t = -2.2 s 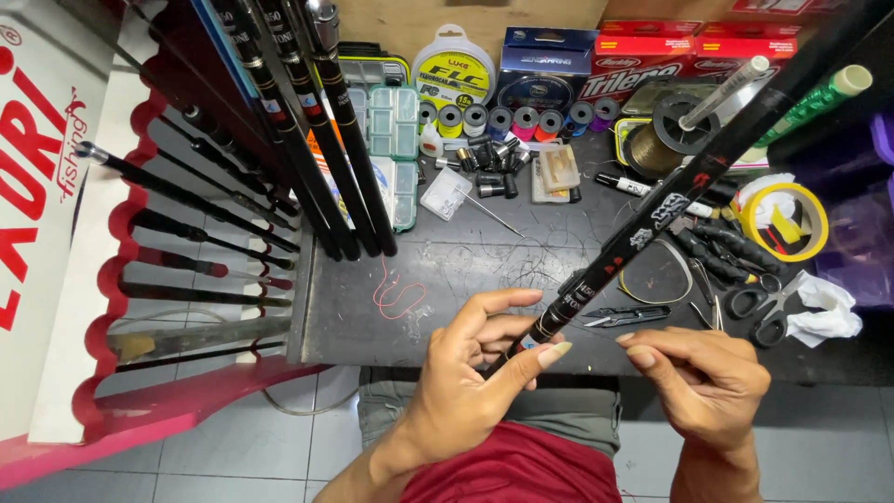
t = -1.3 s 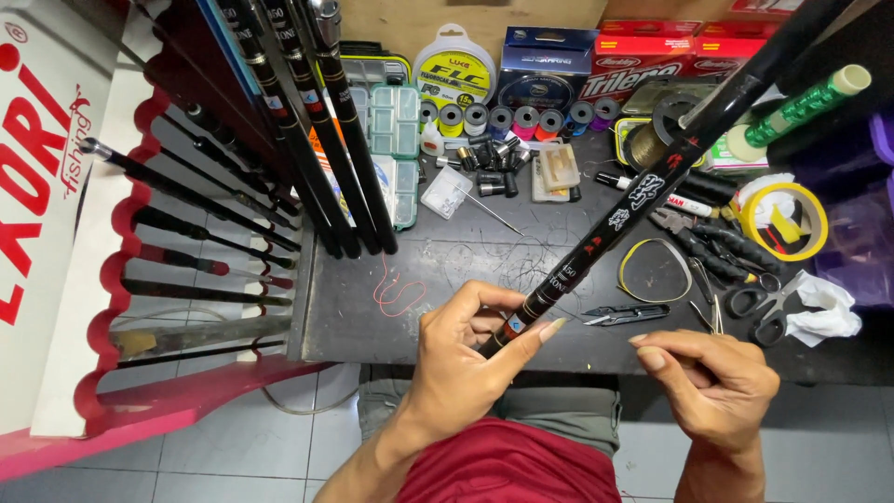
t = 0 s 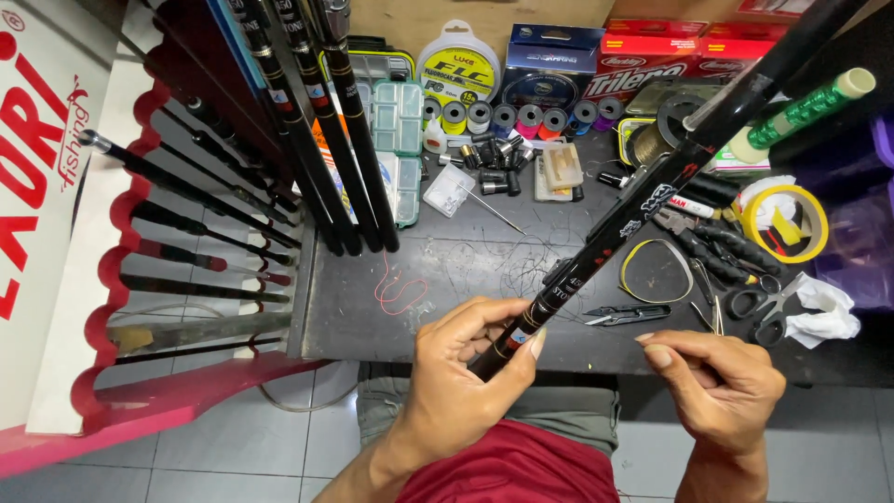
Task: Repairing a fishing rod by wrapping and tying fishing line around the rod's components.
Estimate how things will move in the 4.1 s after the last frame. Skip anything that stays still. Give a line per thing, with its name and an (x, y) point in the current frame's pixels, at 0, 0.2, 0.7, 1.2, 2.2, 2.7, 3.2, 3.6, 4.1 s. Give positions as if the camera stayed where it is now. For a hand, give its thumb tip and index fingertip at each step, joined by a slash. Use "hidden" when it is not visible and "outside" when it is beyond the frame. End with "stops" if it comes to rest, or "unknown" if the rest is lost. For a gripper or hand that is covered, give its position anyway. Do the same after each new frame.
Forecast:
black fishing rod with metal reel seat: (645, 204) (638, 199) (630, 199) (626, 197) (619, 202) (624, 204) (637, 206) (641, 208) (665, 226)
thin fishing line: (601, 326) (601, 326) (603, 324) (602, 321) (560, 298) (565, 298) (570, 298) (586, 302) (602, 308)
left hand: (540, 341)/(533, 308) (541, 342)/(534, 311) (536, 331)/(519, 298) (532, 323)/(529, 298) (513, 335)/(515, 318) (512, 332)/(525, 319) (520, 335)/(533, 320) (522, 336)/(541, 326) (526, 341)/(549, 329)
right hand: (652, 345)/(651, 340) (653, 344)/(651, 340) (658, 343)/(657, 339) (659, 340)/(658, 337) (581, 344)/(558, 300) (572, 380)/(552, 368) (583, 318)/(562, 309) (601, 323)/(599, 322) (617, 341)/(624, 273)

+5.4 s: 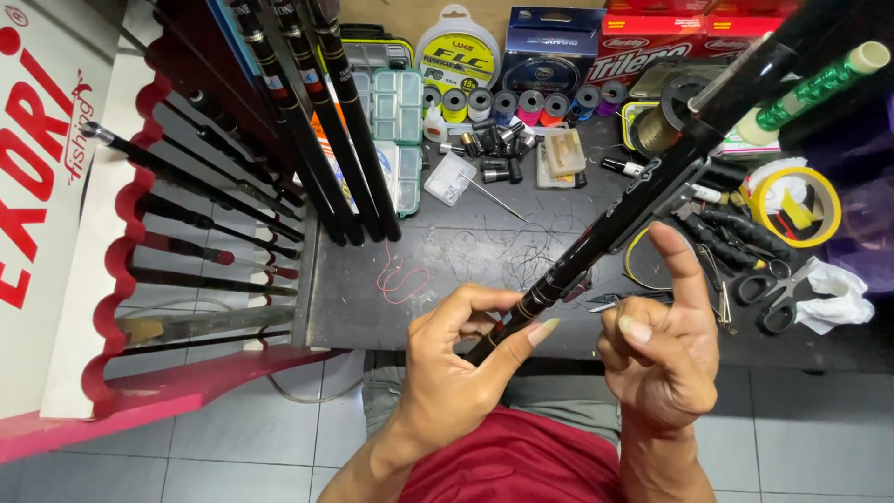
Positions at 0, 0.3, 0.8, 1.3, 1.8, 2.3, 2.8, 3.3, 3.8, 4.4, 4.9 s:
black fishing rod with metal reel seat: (650, 193) (641, 190) (640, 195) (638, 193) (650, 194) (649, 193) (631, 185) (627, 182) (629, 185) (633, 191) (637, 198)
left hand: (546, 331)/(522, 305) (533, 329)/(525, 305) (545, 331)/(526, 305) (543, 330)/(546, 308) (558, 326)/(535, 301) (554, 331)/(531, 303) (543, 323)/(538, 298) (541, 326)/(520, 300) (542, 313)/(523, 285) (544, 327)/(524, 298) (544, 335)/(556, 321)
right hand: (634, 326)/(659, 229) (640, 323)/(664, 227) (638, 325)/(666, 229) (637, 321)/(661, 229) (629, 327)/(657, 238) (640, 325)/(671, 229) (637, 320)/(675, 228) (647, 319)/(688, 226) (646, 325)/(689, 230) (640, 321)/(682, 228) (631, 322)/(672, 231)

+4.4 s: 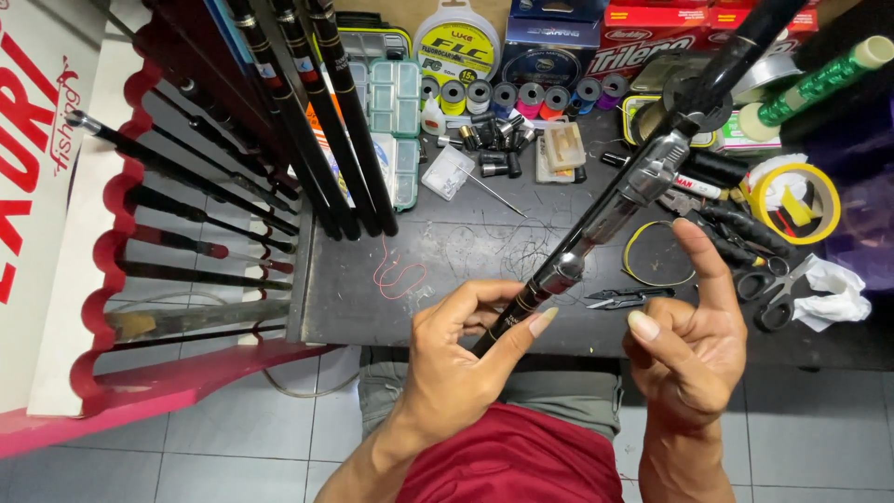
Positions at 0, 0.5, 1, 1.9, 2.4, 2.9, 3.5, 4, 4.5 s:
black fishing rod with metal reel seat: (637, 186) (641, 193) (651, 202) (507, 220) (463, 244) (513, 259) (416, 240) (444, 248) (117, 417)
thin fishing line: (595, 303) (596, 309) (594, 313) (493, 307) (489, 305) (457, 356) (553, 348) (558, 360) (363, 372)
left hand: (544, 324)/(524, 295) (544, 332)/(556, 317) (552, 322)/(563, 347) (448, 357)/(446, 384) (409, 383)/(417, 398) (435, 377)/(445, 357) (371, 368)/(375, 353) (386, 381)/(387, 364) (216, 502)/(252, 477)
right hand: (641, 318)/(684, 224) (632, 319)/(674, 227) (624, 322)/(663, 230) (523, 328)/(522, 292) (530, 288)/(533, 271) (464, 370)/(462, 362) (847, 422)/(807, 434) (851, 434)/(817, 430) (553, 285)/(537, 266)

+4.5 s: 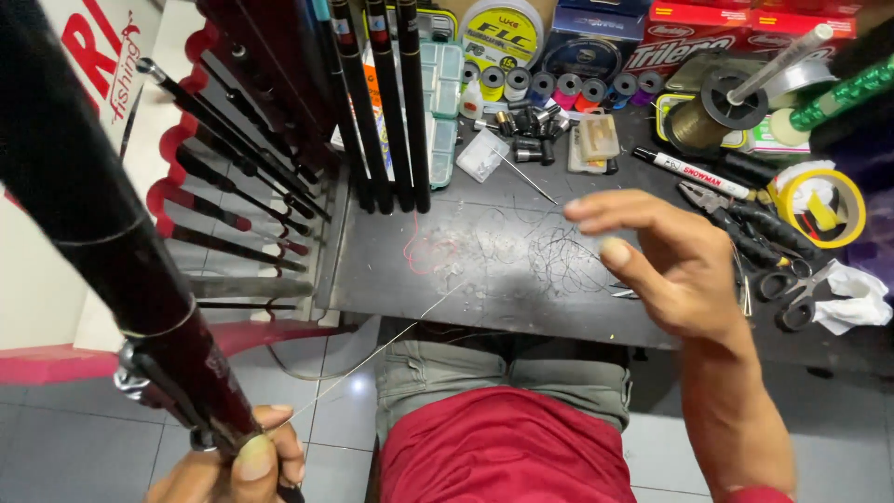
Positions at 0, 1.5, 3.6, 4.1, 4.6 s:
black fishing rod with metal reel seat: (175, 349) (151, 278) (56, 272) (63, 319) (514, 251)
thin fishing line: (412, 326) (332, 380) (501, 377) (490, 431) hidden
left hand: (265, 438)/(292, 423) (252, 382)/(278, 373) (142, 339)/(190, 349) (133, 361)/(180, 366) (430, 366)/(417, 340)
right hand: (606, 250)/(588, 233) (652, 179)/(661, 174) (878, 433)/(885, 458) unknown

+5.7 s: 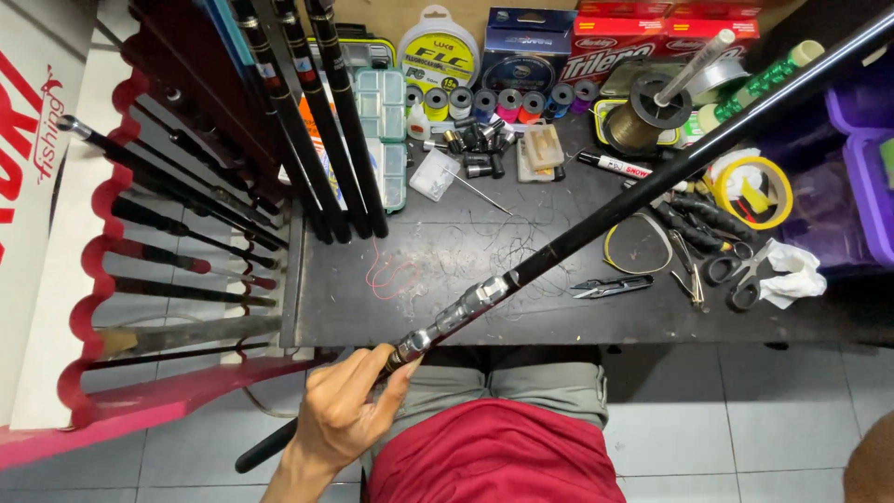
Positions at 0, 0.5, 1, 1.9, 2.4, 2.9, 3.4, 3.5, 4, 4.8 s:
black fishing rod with metal reel seat: (489, 293) (479, 350) (538, 288) (547, 263) (508, 324) (528, 294) (554, 246) (593, 259) (677, 336) (665, 325)
left hand: (409, 366)/(396, 359) (391, 400)/(381, 392) (453, 362)/(440, 382) (462, 338)/(450, 334) (421, 375)/(403, 377) (442, 373)/(420, 403) (484, 335)/(486, 371) (505, 355)/(509, 387) (564, 399)/(556, 434) (561, 382)/(543, 411)

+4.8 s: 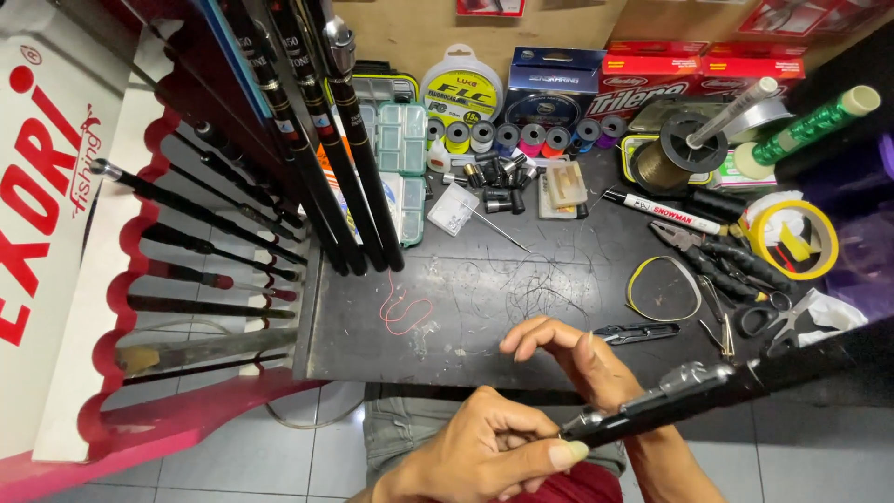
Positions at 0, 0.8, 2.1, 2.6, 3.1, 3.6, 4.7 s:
black fishing rod with metal reel seat: (691, 395) (620, 260) (598, 257) (574, 237) (583, 234) (579, 233) (593, 239)
thin fishing line: hidden (552, 349) (567, 338) (538, 358) (564, 353) (560, 355) (564, 361)
left hand: (576, 447)/(556, 475) (540, 358)/(531, 384) (516, 370)/(500, 410) (500, 351)/(507, 389) (503, 338)/(515, 376) (488, 324)/(518, 371) (498, 334)/(518, 356)
right hand: (593, 341)/(524, 366) (587, 368)/(551, 358) (635, 388)/(605, 335) (582, 376)/(564, 376) (615, 368)/(612, 372) (615, 376)/(613, 376) (614, 377)/(613, 381)

